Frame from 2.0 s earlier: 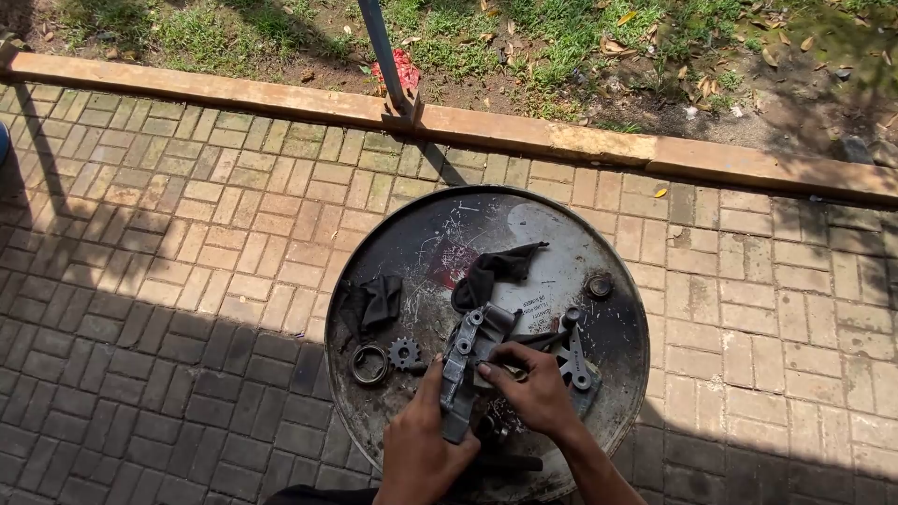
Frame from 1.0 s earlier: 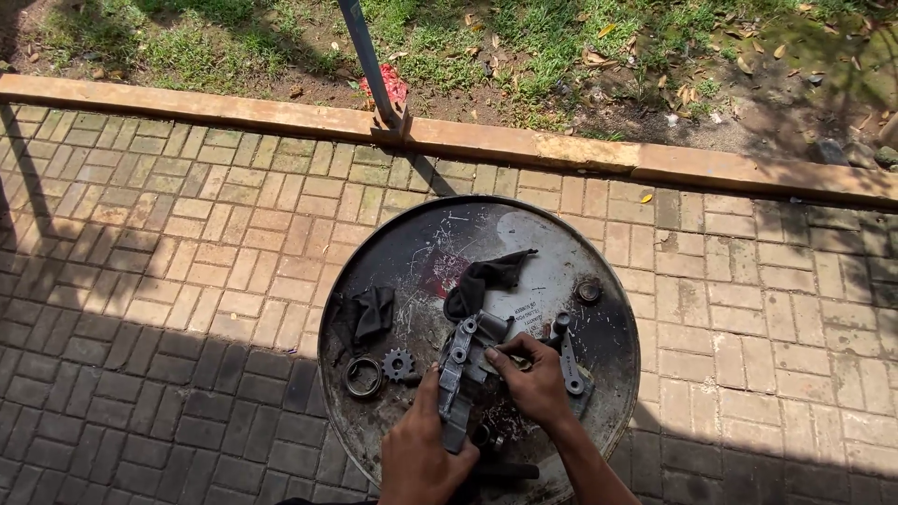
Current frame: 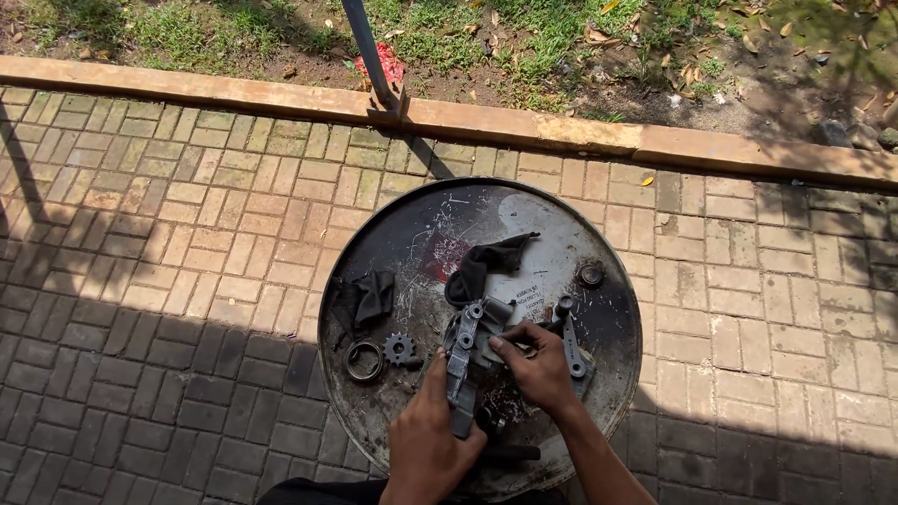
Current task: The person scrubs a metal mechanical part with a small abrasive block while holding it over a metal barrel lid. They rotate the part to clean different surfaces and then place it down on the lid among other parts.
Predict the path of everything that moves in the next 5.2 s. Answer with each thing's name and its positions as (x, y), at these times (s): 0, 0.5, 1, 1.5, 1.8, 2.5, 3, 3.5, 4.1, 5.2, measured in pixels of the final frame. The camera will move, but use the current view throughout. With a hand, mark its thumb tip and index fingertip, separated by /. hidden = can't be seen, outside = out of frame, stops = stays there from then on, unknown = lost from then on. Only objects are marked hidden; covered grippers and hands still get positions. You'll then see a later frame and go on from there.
gray cast metal housing: (469, 361) (472, 362) (473, 361) (471, 362) (471, 362) (451, 363) (441, 365) (457, 366) (465, 365) (471, 364)
small dark abrasive block: (498, 345) (505, 342) (490, 365) (509, 338) (499, 354) hidden hidden (489, 350) (490, 353) (485, 358)
left hand: (476, 427)/(440, 351) (477, 431)/(442, 352) (476, 427)/(442, 350) (475, 429)/(440, 352) (477, 430)/(442, 354) (454, 425)/(418, 352) (443, 429)/(409, 358) (461, 429)/(426, 353) (468, 430)/(435, 349) (473, 430)/(442, 353)
right hand: (491, 342)/(496, 345) (499, 339)/(503, 342) (481, 361)/(487, 367) (501, 331)/(508, 339) (490, 351)/(495, 359) (501, 384)/(486, 328) (491, 391)/(472, 339) (498, 358)/(485, 337) (495, 362)/(491, 345) (487, 365)/(480, 349)

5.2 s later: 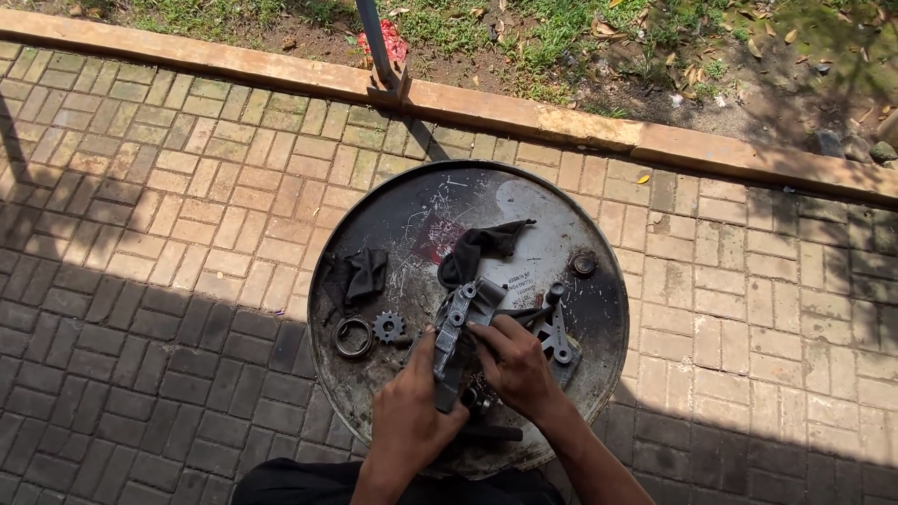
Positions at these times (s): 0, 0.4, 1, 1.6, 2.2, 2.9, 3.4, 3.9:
small dark abrasive block: (473, 334) (475, 345) (476, 343) (477, 339) (472, 341) (487, 311) (482, 314) (477, 316)
right hand: (474, 341)/(468, 324) (480, 356)/(475, 339) (485, 352)/(480, 335) (480, 347)/(475, 335) (471, 354)/(465, 337) (486, 320)/(479, 306) (479, 322)/(472, 314) (476, 325)/(469, 319)

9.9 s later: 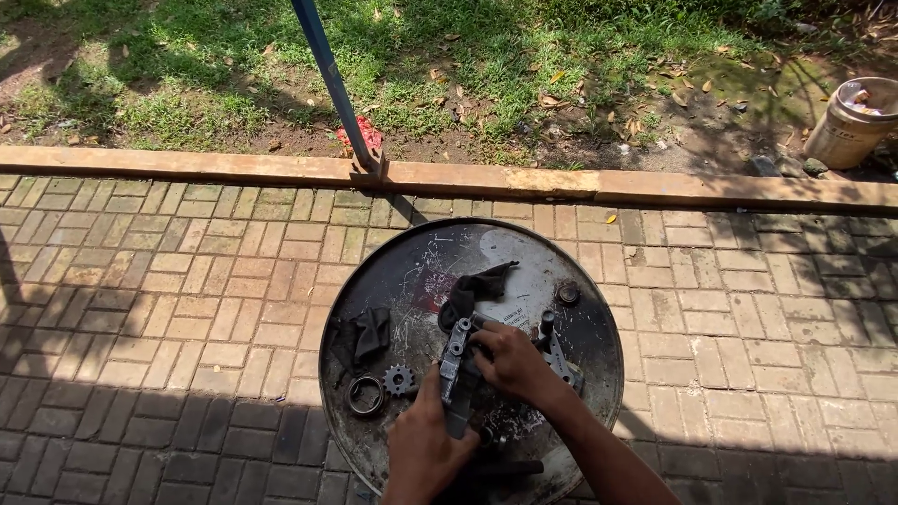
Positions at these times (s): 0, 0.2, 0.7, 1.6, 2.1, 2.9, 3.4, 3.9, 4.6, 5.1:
gray cast metal housing: (459, 372) (456, 370) (444, 365) (446, 365) (460, 367) (442, 367) (441, 364) (449, 365) stops
left hand: (470, 432)/(433, 363) (469, 423)/(426, 358) (459, 419)/(414, 356) (463, 420)/(416, 354) (469, 423)/(432, 365) (463, 417)/(410, 359) (465, 417)/(406, 357) (468, 417)/(418, 361) stops
right hand: (472, 353)/(469, 341) (475, 365)/(471, 356) (463, 362)/(461, 360) (466, 344)/(476, 350) (474, 345)/(472, 343) (466, 352)/(473, 359) (457, 343)/(456, 338) (462, 358)/(458, 351) (469, 368)/(462, 357) (465, 355)/(463, 354)

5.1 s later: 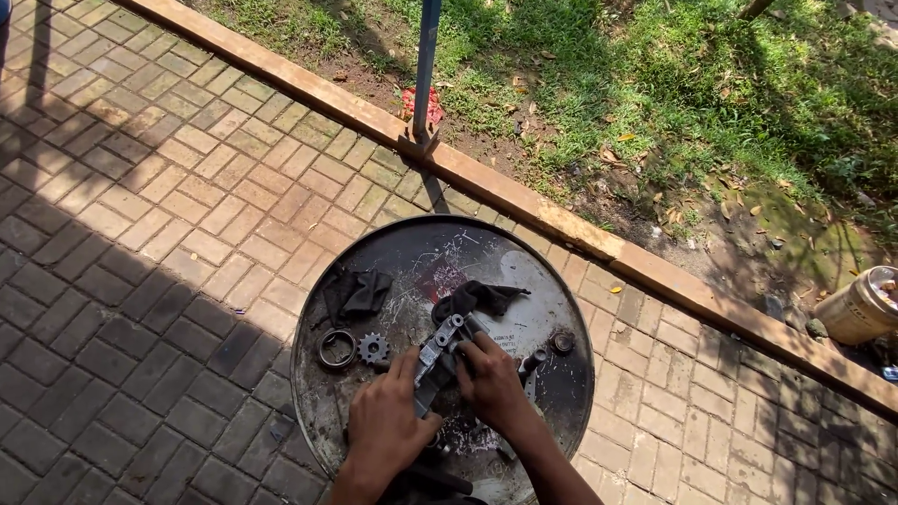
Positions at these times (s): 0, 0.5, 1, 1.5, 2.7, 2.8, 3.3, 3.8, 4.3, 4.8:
gray cast metal housing: (439, 362) (436, 360) (433, 360) (436, 358) (442, 361) (441, 362) (442, 361) (435, 360) (413, 371) (418, 367)
small dark abrasive block: (462, 352) (453, 359) (460, 336) (463, 336) (482, 331) (471, 340) (465, 339) (470, 348) (455, 385) (428, 355)
left hand: (441, 421)/(413, 346) (439, 415)/(412, 342) (435, 418)/(407, 343) (439, 418)/(410, 343) (434, 417)/(411, 343) (435, 419)/(411, 344) (439, 420)/(415, 345) (436, 416)/(408, 345) (414, 433)/(383, 344) (419, 429)/(390, 345)
right hand: (457, 358)/(454, 356) (446, 368)/(443, 361) (452, 342)/(451, 331) (456, 345)/(456, 335) (471, 338)/(469, 333) (464, 345)/(462, 343) (459, 350)/(466, 349) (463, 355)/(464, 348) (449, 394)/(448, 380) (423, 370)/(422, 352)

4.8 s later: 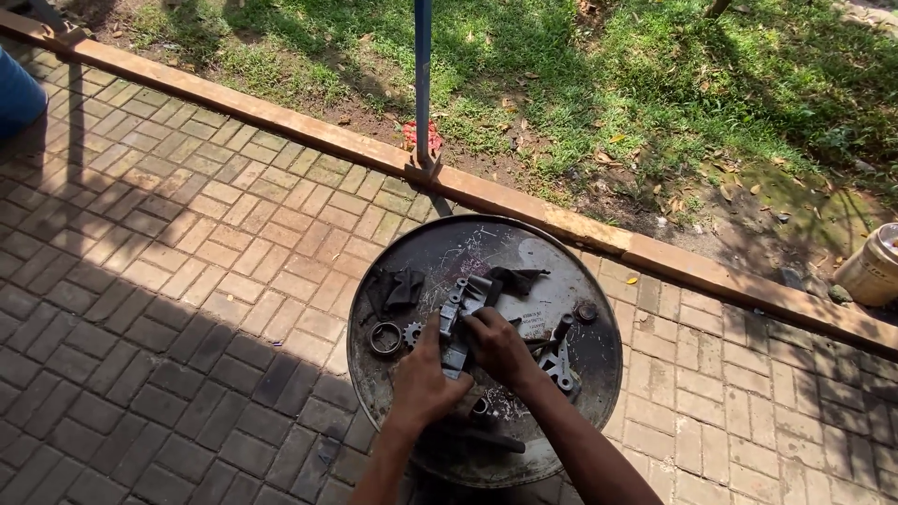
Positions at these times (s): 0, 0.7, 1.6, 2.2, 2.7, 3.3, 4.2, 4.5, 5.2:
small dark abrasive block: (466, 320) (481, 317) (482, 331) (475, 330) (480, 327) (500, 322) (478, 338) (481, 328) (483, 330)
left hand: (469, 375)/(435, 309) (484, 379)/(448, 309) (476, 381)/(451, 311) (472, 372)/(438, 305) (481, 385)/(450, 310) stops
right hand: (464, 332)/(461, 317) (480, 333)/(477, 324) (480, 338)/(477, 331) (471, 334)/(472, 329) (477, 332)/(477, 323) (498, 330)/(500, 316) (477, 345)/(480, 342) (479, 335)/(478, 326) (482, 334)/(482, 332)

